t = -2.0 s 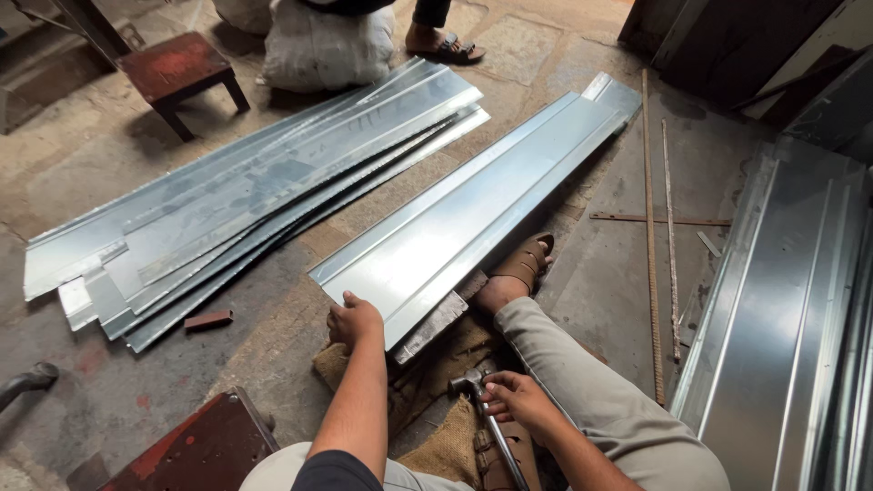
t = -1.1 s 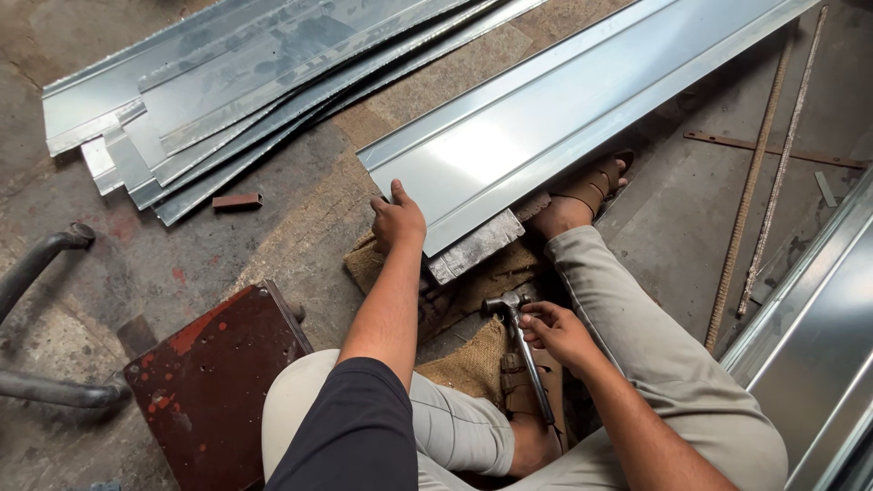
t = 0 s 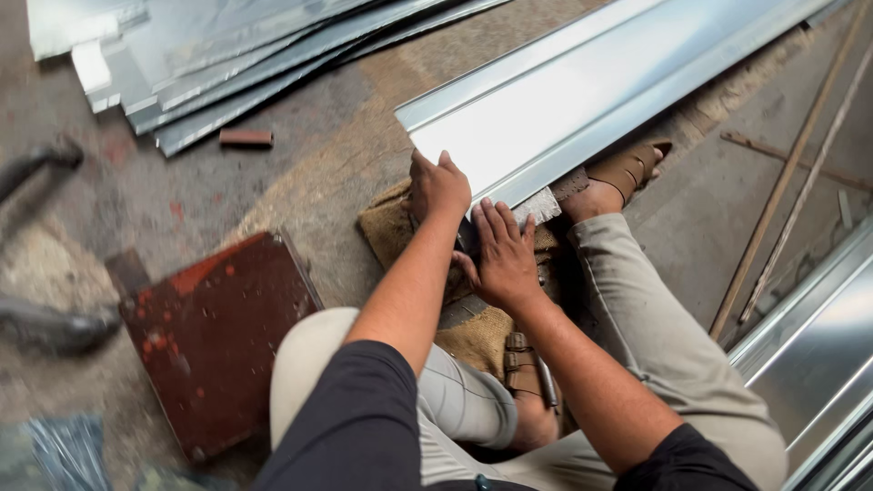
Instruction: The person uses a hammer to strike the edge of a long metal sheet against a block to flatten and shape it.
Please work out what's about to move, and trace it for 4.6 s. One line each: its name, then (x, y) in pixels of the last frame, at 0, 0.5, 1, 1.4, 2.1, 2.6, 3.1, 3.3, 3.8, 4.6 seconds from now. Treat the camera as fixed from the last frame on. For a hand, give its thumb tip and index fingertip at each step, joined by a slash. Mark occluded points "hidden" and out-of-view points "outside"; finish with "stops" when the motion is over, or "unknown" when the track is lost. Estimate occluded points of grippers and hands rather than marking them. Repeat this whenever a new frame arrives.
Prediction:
long galvanized metal sheet: (614, 79) (605, 68) (610, 87) (612, 88) (621, 72) (630, 68) (631, 74) (635, 73) (639, 67) (650, 73)
steel hammer: (544, 375) (544, 375) (544, 375) (540, 329) (555, 324) (737, 196) (513, 234) (705, 173) (576, 197) (825, 289)
left hand: (445, 152)/(412, 149) (441, 117)/(409, 142) (436, 125)/(390, 142) (438, 129)/(399, 141) (457, 129)/(419, 146) (457, 128)/(425, 140) (457, 129)/(426, 144) (457, 133)/(424, 145) stops
right hand: (455, 250)/(480, 204) (454, 259)/(480, 205) (502, 248)/(533, 209) (530, 301)/(553, 301) (549, 309)/(546, 320) (699, 248)/(713, 221) (549, 266)/(552, 232) (656, 244)/(662, 220) (599, 252)/(608, 231) (757, 249)/(826, 246)

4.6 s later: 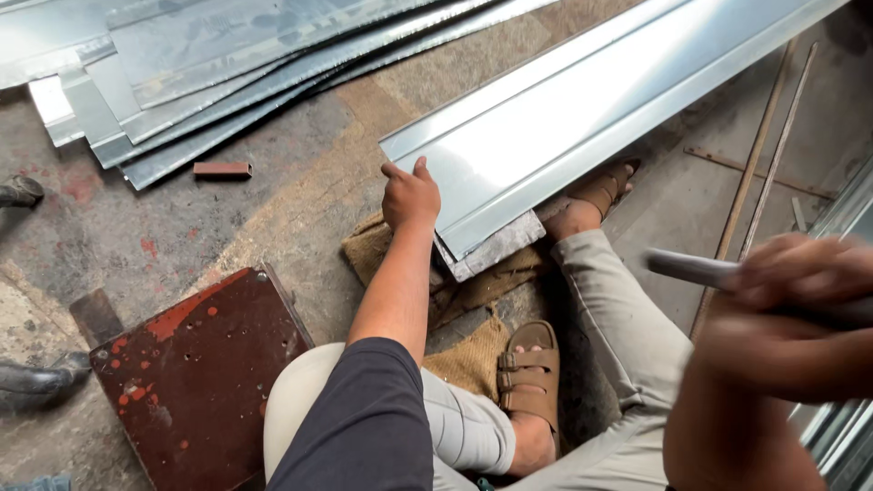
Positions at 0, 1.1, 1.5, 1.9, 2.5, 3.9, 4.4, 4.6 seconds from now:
steel hammer: (791, 293) (817, 309) (657, 178) (548, 242) (556, 236) (602, 256) (519, 251) (710, 376)
right hand: (715, 257)/(774, 252) (823, 334)/(810, 288) (638, 232)/(631, 240) (559, 260)/(566, 256) (554, 256)/(563, 261) (580, 291)/(570, 303) (526, 287)/(533, 298) (640, 362)/(616, 336)

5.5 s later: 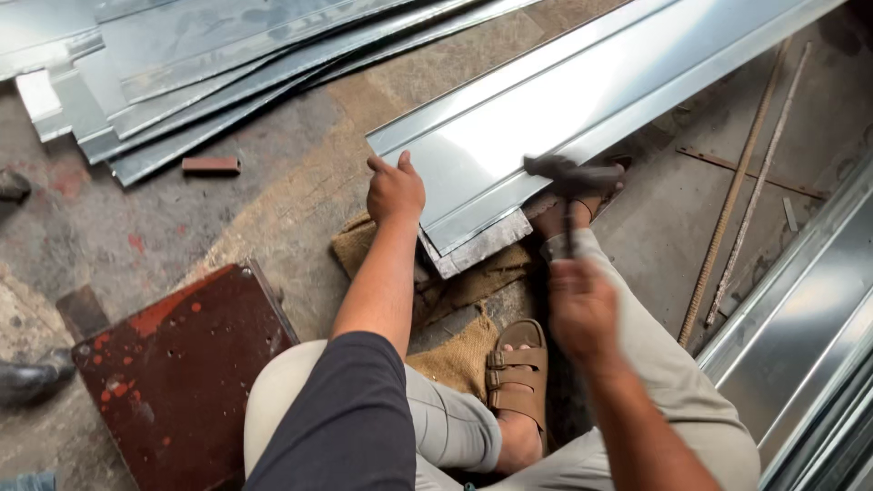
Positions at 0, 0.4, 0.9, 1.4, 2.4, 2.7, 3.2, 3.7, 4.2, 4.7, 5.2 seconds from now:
long galvanized metal sheet: (589, 98) (590, 101) (591, 100) (590, 104) (593, 104) (593, 104) (592, 109) (581, 120) (585, 136) (532, 154) (571, 132)
steel hammer: (569, 218) (504, 263) (560, 272) (715, 387) (788, 257) (535, 236) (533, 243) (568, 349) (537, 343) (543, 347) (582, 326)
left hand: (405, 159)/(378, 172) (406, 159)/(379, 171) (405, 159)/(374, 170) (405, 161)/(376, 173) (405, 160)/(378, 173) (404, 161)/(374, 173) (404, 159)/(374, 171) (408, 152)/(373, 159) (413, 186)/(400, 206) (330, 213)/(313, 216) (342, 199)/(322, 220)
right hand: (566, 266)/(563, 281) (511, 290)/(521, 298) (531, 291)/(536, 290) (625, 336)/(610, 306) (680, 298)/(652, 291) (543, 266)/(549, 271) (536, 273)/(545, 283) (557, 364)/(560, 389) (528, 357)/(532, 376) (531, 358)/(538, 378) (562, 365)/(559, 372)

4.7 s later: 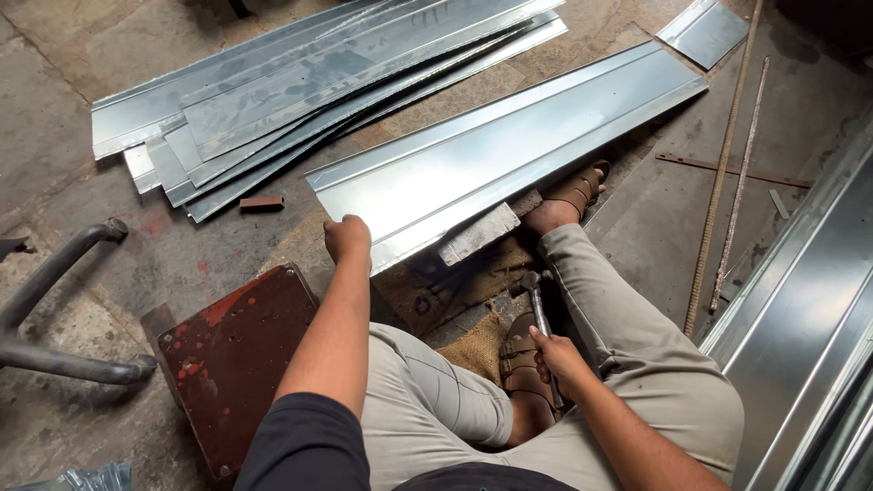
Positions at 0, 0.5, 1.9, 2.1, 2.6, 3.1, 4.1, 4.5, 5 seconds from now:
long galvanized metal sheet: (507, 150) (532, 124) (532, 124) (533, 123) (532, 122) (531, 123) (527, 131) (522, 129) (518, 132)
steel hammer: (540, 316) (557, 273) (555, 178) (667, 252) (669, 223) (598, 153) (500, 221) (511, 221) (687, 251)
left hand: (344, 215)/(332, 222) (353, 200)/(339, 221) (363, 202)/(349, 224) (365, 200)/(351, 224) (362, 203)/(350, 227) (356, 199)/(343, 223) (332, 202)/(321, 227) (317, 203)/(306, 228) (312, 201)/(302, 229)
right hand: (531, 328)/(540, 346) (543, 306)/(544, 318) (534, 228)/(528, 242) (553, 245)/(542, 238) (616, 247)/(592, 228) (584, 215)/(571, 247) (512, 248)/(518, 257) (517, 246)/(520, 243) (560, 232)/(553, 237)

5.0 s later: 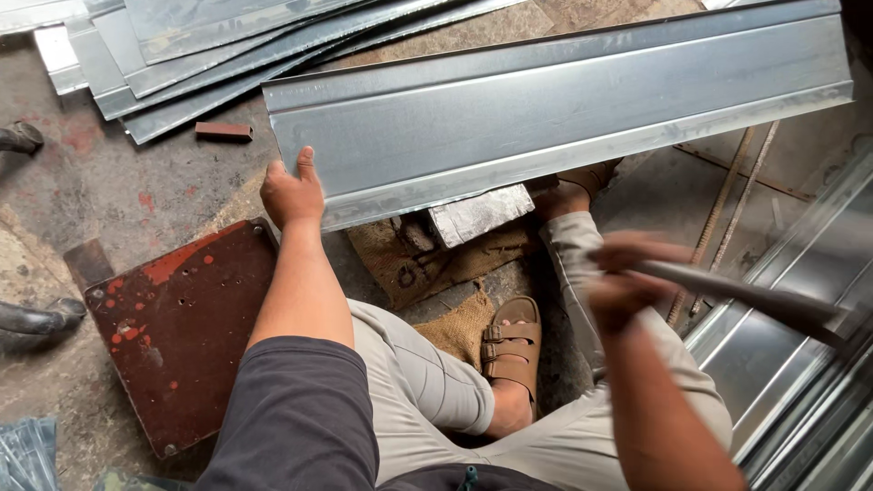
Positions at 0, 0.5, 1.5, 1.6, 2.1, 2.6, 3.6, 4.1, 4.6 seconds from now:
long galvanized metal sheet: (559, 112) (558, 122) (526, 129) (517, 131) (515, 132) (526, 126) (535, 131) (585, 126) (587, 122)
steel hammer: (750, 300) (801, 302) (759, 182) (816, 328) (801, 187) (595, 179) (538, 232) (799, 315) (518, 226)
left hand: (310, 149)/(292, 178) (310, 150)/(289, 174) (270, 147)/(250, 178) (267, 147)/(247, 177) (263, 149)/(243, 182) (261, 147)/(240, 182) (264, 151)/(244, 188) (335, 145)/(314, 169) (347, 149)/(322, 168)
right hand: (607, 248)/(592, 249) (704, 279)/(669, 265) (651, 273)/(625, 260) (701, 307)/(668, 273) (702, 279)/(686, 265) (587, 247)/(575, 259) (555, 258)/(557, 262) (782, 329)/(772, 285) (518, 252)/(526, 251)

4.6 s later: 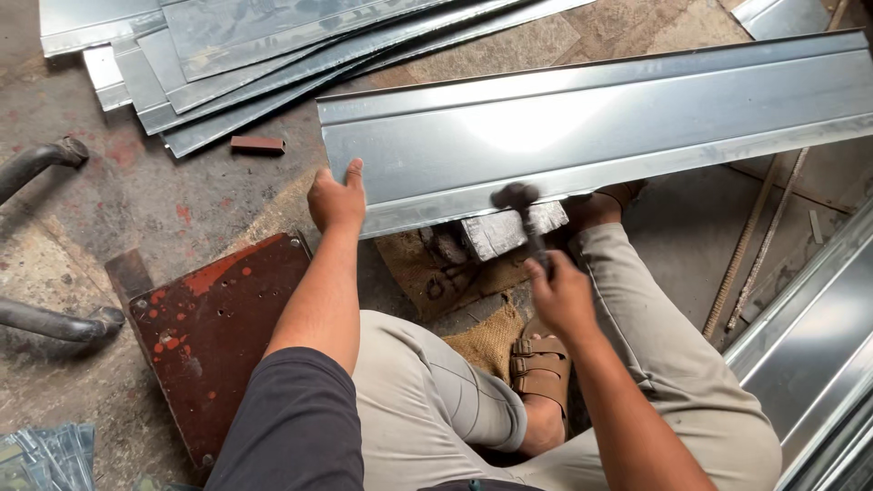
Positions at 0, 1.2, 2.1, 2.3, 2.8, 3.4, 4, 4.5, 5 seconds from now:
steel hammer: (532, 235) (510, 239) (688, 210) (518, 235) (580, 239) (522, 232) (519, 229) (532, 230) (566, 236)
left hand: (360, 159)/(335, 178) (388, 164)/(365, 181) (386, 160)/(362, 178) (385, 160)/(361, 177) (381, 159)/(360, 180) (375, 159)/(352, 178) (368, 158)/(344, 176) (362, 156)/(336, 172) (358, 158)/(335, 176)
right hand: (533, 261)/(540, 260) (518, 264)/(526, 268) (614, 250)/(611, 244) (534, 251)/(539, 249) (560, 250)/(566, 260) (539, 247)/(542, 251) (529, 254)/(535, 253) (543, 248)/(544, 253) (551, 255)/(552, 258)

